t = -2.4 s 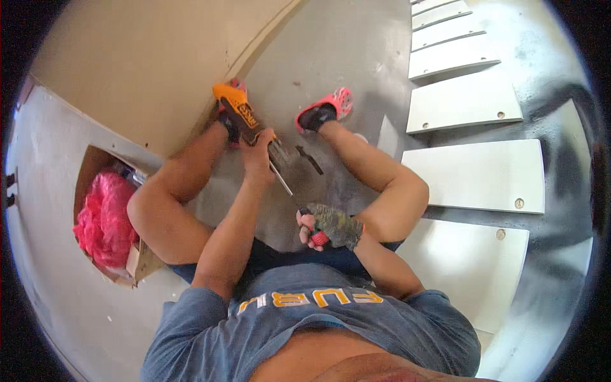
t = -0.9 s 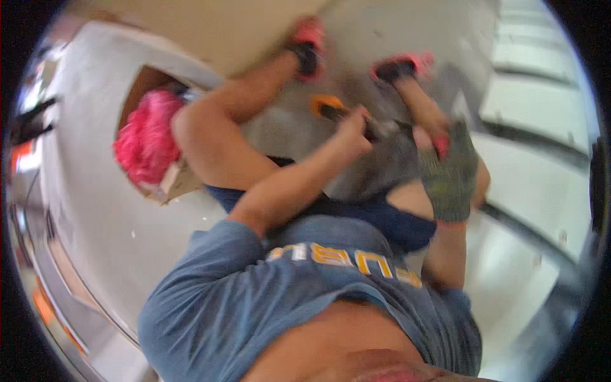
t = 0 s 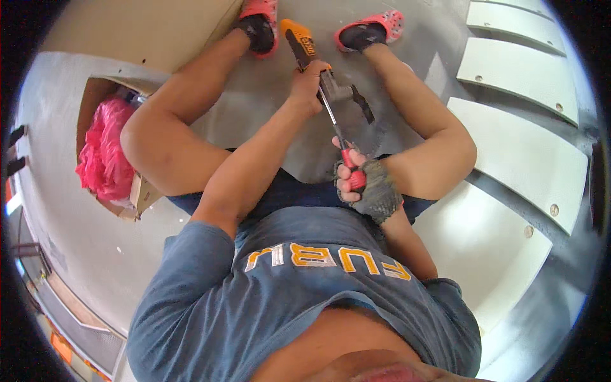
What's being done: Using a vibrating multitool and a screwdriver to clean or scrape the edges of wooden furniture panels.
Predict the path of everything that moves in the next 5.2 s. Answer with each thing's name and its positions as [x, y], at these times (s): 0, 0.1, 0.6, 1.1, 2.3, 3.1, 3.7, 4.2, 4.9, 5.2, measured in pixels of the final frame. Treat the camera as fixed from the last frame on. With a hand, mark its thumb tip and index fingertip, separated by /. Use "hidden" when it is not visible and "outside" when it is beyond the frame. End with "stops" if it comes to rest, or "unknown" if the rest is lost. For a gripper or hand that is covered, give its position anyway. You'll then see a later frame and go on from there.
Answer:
orange and black oscillating multitool: [314, 65] [310, 62] [309, 40] [315, 31] [298, 34] [300, 40] [317, 38] [320, 49] [315, 60] [316, 59]
red-handled screwdriver: [343, 145] [340, 135] [337, 140] [344, 143] [355, 128] [359, 132] [375, 134] [381, 136] [395, 122] [396, 122]
left hand: [326, 66]/[322, 67] [325, 62]/[319, 62] [328, 51]/[312, 42] [334, 41]/[316, 32] [322, 36]/[326, 40] [320, 36]/[319, 42] [317, 28]/[320, 32] [324, 29]/[328, 37] [309, 27]/[326, 44] [309, 27]/[328, 44]
right hand: [358, 154]/[338, 144] [350, 155]/[334, 146] [349, 152]/[338, 163] [349, 163]/[333, 162] [354, 160]/[358, 137] [357, 162]/[363, 143] [390, 163]/[375, 163] [401, 162]/[382, 164] [433, 183]/[437, 148] [432, 187]/[437, 151]

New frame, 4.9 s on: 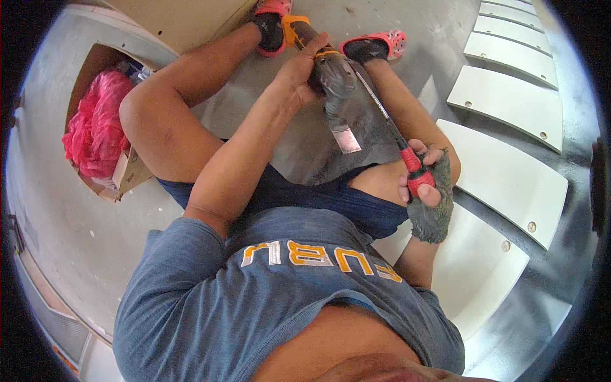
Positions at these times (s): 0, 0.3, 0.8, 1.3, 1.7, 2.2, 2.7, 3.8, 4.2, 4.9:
orange and black oscillating multitool: [326, 64] [327, 63] [328, 63] [328, 57] [319, 46] [311, 36] [305, 28] [303, 40] [319, 35] [303, 24]
red-handled screwdriver: [394, 130] [395, 129] [396, 129] [394, 134] [362, 155] [344, 150] [339, 146] [333, 156] [353, 148] [349, 128]
left hand: [326, 32]/[337, 50] [327, 32]/[340, 51] [329, 35]/[339, 52] [338, 36]/[340, 49] [333, 41]/[336, 47] [324, 41]/[333, 37] [309, 32]/[327, 26] [302, 45]/[330, 25] [333, 42]/[342, 30] [338, 41]/[326, 34]
right hand: [425, 187]/[428, 158] [424, 191]/[429, 160] [423, 171]/[429, 151] [418, 161]/[406, 147] [386, 174]/[357, 166] [353, 177]/[355, 164] [334, 178]/[343, 172] [340, 185]/[342, 173] [343, 178]/[352, 167] [351, 165]/[355, 156]

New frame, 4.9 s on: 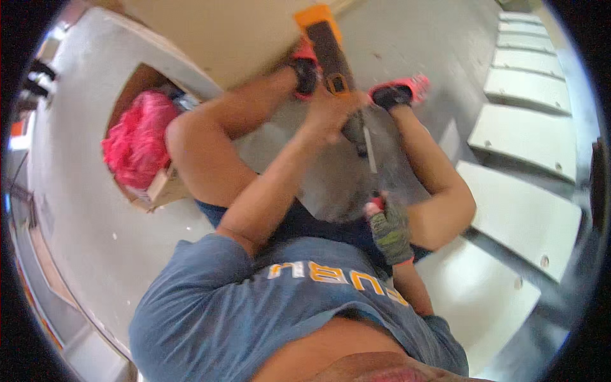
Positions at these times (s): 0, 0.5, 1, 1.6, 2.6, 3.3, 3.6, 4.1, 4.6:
orange and black oscillating multitool: [336, 78] [334, 82] [328, 82] [327, 83] [325, 82] [323, 88] [325, 89] [328, 89] [334, 90]
red-handled screwdriver: [373, 174] [371, 170] [368, 168] [367, 165] [365, 177] [353, 171] [356, 172] [352, 176] [359, 179]
left hand: [366, 95]/[355, 88] [362, 98]/[342, 82] [357, 99]/[337, 86] [351, 97]/[334, 88] [353, 98]/[337, 86] [349, 101]/[337, 93] [351, 103]/[340, 95] [351, 105]/[338, 95] [345, 96]/[344, 94]
right hand: [372, 208]/[377, 200] [371, 199]/[372, 194] [377, 189]/[375, 187] [366, 189]/[377, 184] [372, 191]/[363, 201] [358, 197]/[360, 195] [359, 198]/[356, 202] [350, 206]/[358, 201] [359, 206]/[371, 199]

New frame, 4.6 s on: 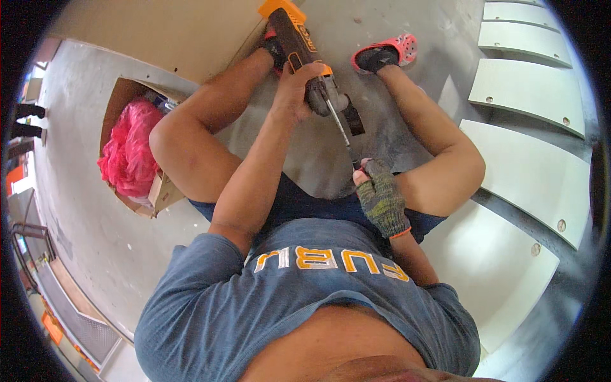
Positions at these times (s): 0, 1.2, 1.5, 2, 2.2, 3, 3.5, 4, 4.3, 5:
orange and black oscillating multitool: [305, 59] [306, 51] [304, 49] [305, 54] [314, 56] [298, 55] [311, 76] [367, 77] [373, 75] [372, 73]
red-handled screwdriver: [348, 148] [353, 142] [355, 142] [370, 151] [426, 135] [403, 84] [363, 86] [363, 110] stops
left hand: [317, 63]/[318, 62] [326, 70]/[313, 49] [320, 64]/[313, 49] [309, 61]/[318, 56] [318, 65]/[326, 59] [300, 63]/[302, 55] [307, 76]/[318, 79] [336, 74]/[333, 70] [342, 83]/[337, 75] [333, 88]/[328, 84]
right hand: [353, 176]/[365, 167] [362, 174]/[370, 168] [359, 168]/[371, 161] [363, 176]/[375, 165] [389, 146]/[394, 144] [377, 86]/[382, 93] [350, 84]/[350, 91] [368, 75]/[356, 73] [375, 70]/[360, 69] [366, 73]/[360, 71]

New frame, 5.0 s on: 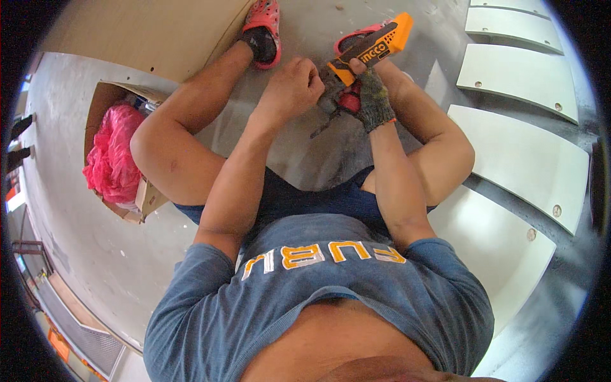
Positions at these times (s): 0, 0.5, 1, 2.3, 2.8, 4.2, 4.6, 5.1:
orange and black oscillating multitool: [358, 60] [370, 59] [380, 55] [302, 51] [304, 54] [293, 57] [278, 64] [361, 21]
red-handled screwdriver: [350, 98] [361, 94] [370, 91] [347, 136] [352, 129] [330, 149] [329, 138] [406, 95]
left hand: [317, 77]/[311, 73] [334, 75]/[329, 68] [310, 96]/[307, 93] [271, 30]/[313, 36] [249, 39]/[308, 33] [318, 60]/[312, 61] [304, 60]/[300, 63] outside
right hand: [351, 60]/[345, 59] [363, 58]/[354, 60] [363, 60]/[355, 66] [347, 149]/[341, 134] [354, 140]/[353, 129] [348, 163]/[325, 160] [346, 160]/[338, 159] [403, 133]/[414, 115]

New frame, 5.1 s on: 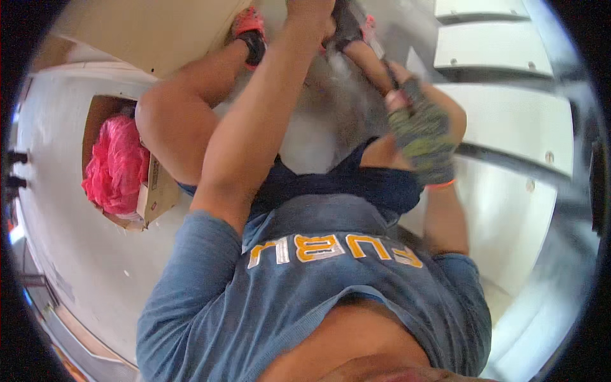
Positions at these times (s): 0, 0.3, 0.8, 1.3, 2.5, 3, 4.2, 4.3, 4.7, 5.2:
orange and black oscillating multitool: [339, 11] [343, 18] [347, 25] [320, 38] [318, 25] [323, 33] [338, 56] [340, 57] [336, 58] [336, 53]
red-handled screwdriver: [387, 63] [515, 104] [431, 34] [382, 19] hidden hidden [396, 43] stops
right hand: [390, 95]/[397, 80] [517, 68]/[504, 65] [416, 94]/[410, 89] [402, 45]/[394, 39] [457, 139]/[450, 131] [452, 133]/[448, 127] [414, 68]/[412, 69] [414, 69]/[412, 70] [413, 65]/[413, 68] [412, 70]/[413, 70]

